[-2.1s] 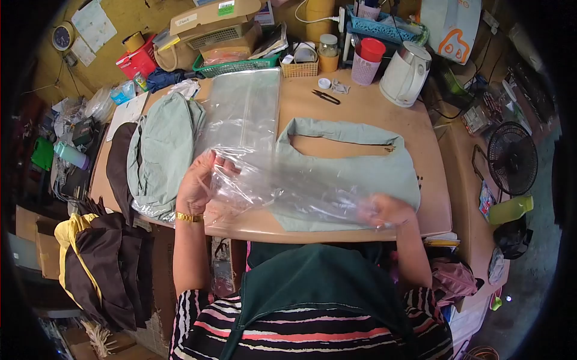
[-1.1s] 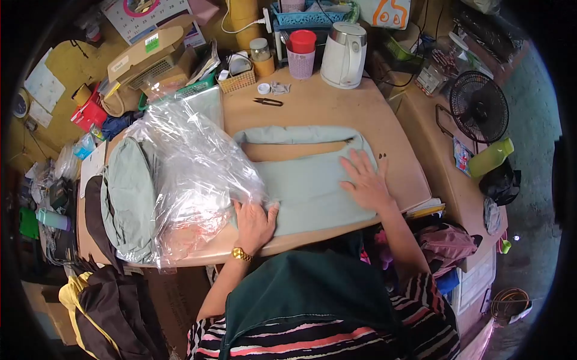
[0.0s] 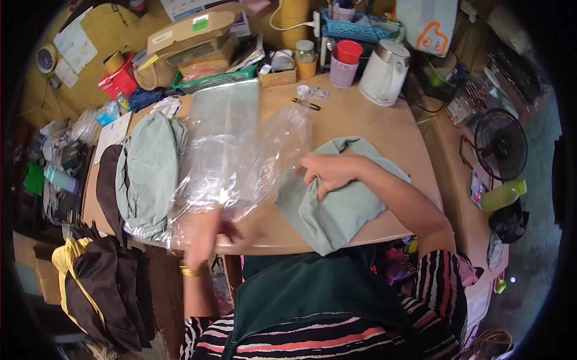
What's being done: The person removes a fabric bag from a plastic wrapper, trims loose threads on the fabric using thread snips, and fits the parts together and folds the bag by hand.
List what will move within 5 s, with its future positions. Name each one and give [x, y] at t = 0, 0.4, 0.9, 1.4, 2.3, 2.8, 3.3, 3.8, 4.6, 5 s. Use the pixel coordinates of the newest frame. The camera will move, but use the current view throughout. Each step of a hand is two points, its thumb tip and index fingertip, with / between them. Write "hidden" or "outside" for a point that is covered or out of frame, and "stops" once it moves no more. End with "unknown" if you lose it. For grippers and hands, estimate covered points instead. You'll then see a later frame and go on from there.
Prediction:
clear plastic wrapper: [266, 162] [221, 164] [267, 143] [290, 147] [331, 204] [337, 194] [376, 175] [372, 182] [362, 198] [353, 191]
pale green fabric bag: [341, 198] [320, 187] [329, 200] [270, 148] [332, 194] [337, 191] [366, 171] [373, 175] [356, 192] [343, 185]
left hand: [222, 209]/[236, 219] [159, 177]/[158, 181] [240, 194]/[252, 137] [326, 235]/[357, 191] [355, 183]/[360, 170] [393, 143]/[387, 142] [423, 261]/[454, 232] [335, 217]/[315, 175] [316, 219]/[308, 211] [300, 196]/[303, 194]
right hand: [321, 202]/[310, 185] [300, 185]/[296, 172] [343, 167]/[332, 156] [300, 135]/[299, 128] [302, 186]/[305, 148] [292, 187]/[287, 156] [347, 152]/[359, 130] [314, 154]/[323, 127] [321, 197]/[322, 167] [324, 147]/[343, 119]

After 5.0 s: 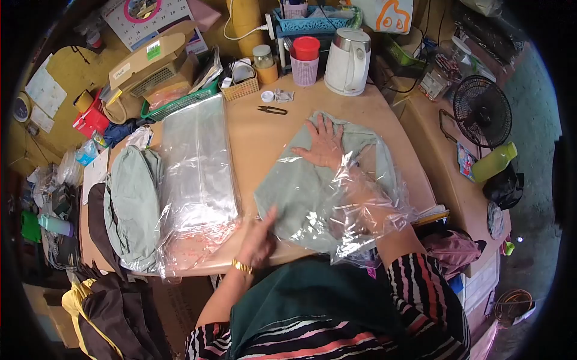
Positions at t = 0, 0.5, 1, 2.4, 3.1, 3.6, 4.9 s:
clear plastic wrapper: [332, 191] [293, 182] [245, 188] [274, 191] [256, 133] [264, 198] [225, 194]
pale green fabric bag: [320, 187] [267, 188] [218, 200] [241, 206] [206, 175] [231, 213] [208, 238]
left hand: [276, 207]/[281, 203] [196, 166]/[201, 163] [187, 242]/[191, 237] [221, 159]/[207, 142] [211, 194]/[223, 185] [205, 173]/[192, 158] [114, 143]/[107, 141]
right hand: [295, 150]/[310, 119] [416, 151]/[350, 118] [283, 166]/[283, 166] [356, 155]/[365, 154] unknown

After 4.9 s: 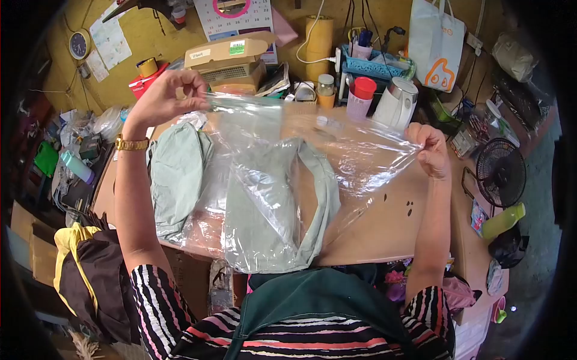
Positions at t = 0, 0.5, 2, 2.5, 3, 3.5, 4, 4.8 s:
clear plastic wrapper: [298, 175] [313, 175] [313, 183] [314, 187] [319, 189] [326, 185] [324, 215] [305, 204]
pale green fabric bag: [270, 207] [290, 206] [288, 209] [297, 214] [302, 211] [310, 207] [311, 213] [288, 203]
left hand: [210, 105]/[201, 102] [219, 96]/[207, 91] [215, 129]/[205, 117] [217, 117]/[207, 109] [198, 125]/[191, 117] [201, 85]/[206, 94] [361, 167]/[352, 109] [333, 183]/[344, 181]
right hand: [422, 155]/[424, 148] [413, 145]/[414, 146] [414, 148]/[421, 146] [430, 137]/[425, 147] [424, 185]/[432, 174] [427, 159]/[431, 160] [348, 162]/[351, 153] [363, 159]/[330, 166]

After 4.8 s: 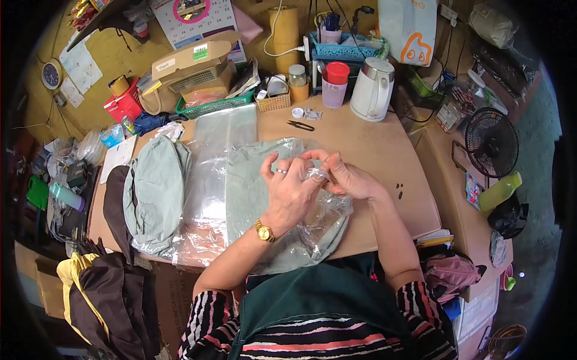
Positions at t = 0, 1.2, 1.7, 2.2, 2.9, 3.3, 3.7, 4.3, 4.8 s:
clear plastic wrapper: [284, 205] [282, 199] [283, 201] [284, 203] [285, 200] [294, 200] [362, 99] [318, 187] [303, 190]
pale green fabric bag: [266, 207] [260, 200] [261, 201] [262, 204] [263, 204] [277, 205] [397, 106] [353, 185] [352, 183]
left hand: [311, 179]/[321, 176] [319, 191]/[319, 184] [323, 198]/[323, 191] [320, 201]/[322, 186] [299, 188]/[290, 176] [368, 160]/[359, 136] [249, 79]/[243, 64] [257, 163]/[254, 162] [205, 164]/[201, 160]
right hand: [336, 151]/[305, 161] [331, 178]/[331, 174] [333, 183]/[334, 180] [334, 198]/[335, 196] [364, 171]/[361, 172] [374, 181]/[372, 177] [402, 170]/[392, 161] [358, 137]/[361, 129] [332, 152]/[337, 138]

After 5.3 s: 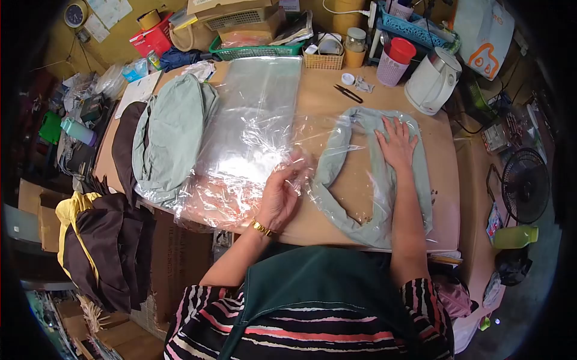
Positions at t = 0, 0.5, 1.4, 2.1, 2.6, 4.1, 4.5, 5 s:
clear plastic wrapper: [334, 175] [321, 174] [322, 170] [321, 173] [126, 73] [160, 130] stops
pale green fabric bag: [383, 178] [383, 176] [378, 170] [373, 171] [121, 66] [168, 131] stops
pale green bag with brown lining: [167, 135] [167, 135] [167, 135] [154, 142] [88, 303] [154, 210] [312, 172] [348, 175]
left hand: [290, 164]/[295, 159] [234, 185]/[229, 182] [310, 155]/[295, 127] [154, 161]/[157, 161] [81, 318]/[72, 304] [128, 207]/[114, 167] [266, 250]/[282, 233] [308, 226]/[311, 221]
right hand: [378, 134]/[386, 119] [378, 131]/[387, 117] [360, 148]/[372, 123] [413, 153]/[416, 123] [86, 29]/[94, 13] [148, 189]/[141, 188] [419, 137]/[413, 136] [351, 93]/[355, 90]

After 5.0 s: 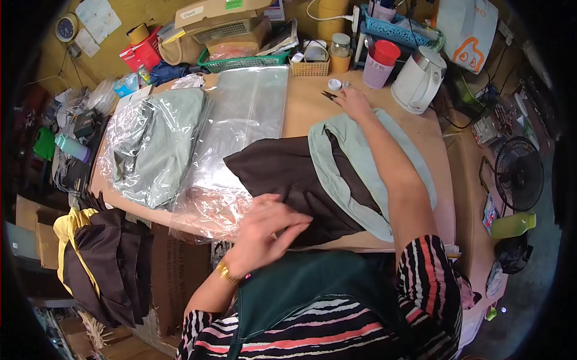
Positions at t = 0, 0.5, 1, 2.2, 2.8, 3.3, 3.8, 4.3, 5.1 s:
black thread snips: [332, 96] [350, 107] [383, 206] [373, 201] [365, 231] hidden hidden hidden hidden
crumpled white tissue: hidden hidden hidden hidden [329, 255] [332, 314] outside outside outside
left hand: [302, 231]/[304, 226] [259, 351]/[263, 358] [327, 271]/[330, 273] [333, 271]/[328, 267] [317, 253]/[316, 239] [305, 334]/[295, 314] outside unknown
right hand: [338, 98]/[342, 95] [351, 119]/[351, 114] [366, 207]/[370, 209] [362, 202]/[369, 204] [342, 237]/[344, 228] [473, 323]/[460, 314] unknown

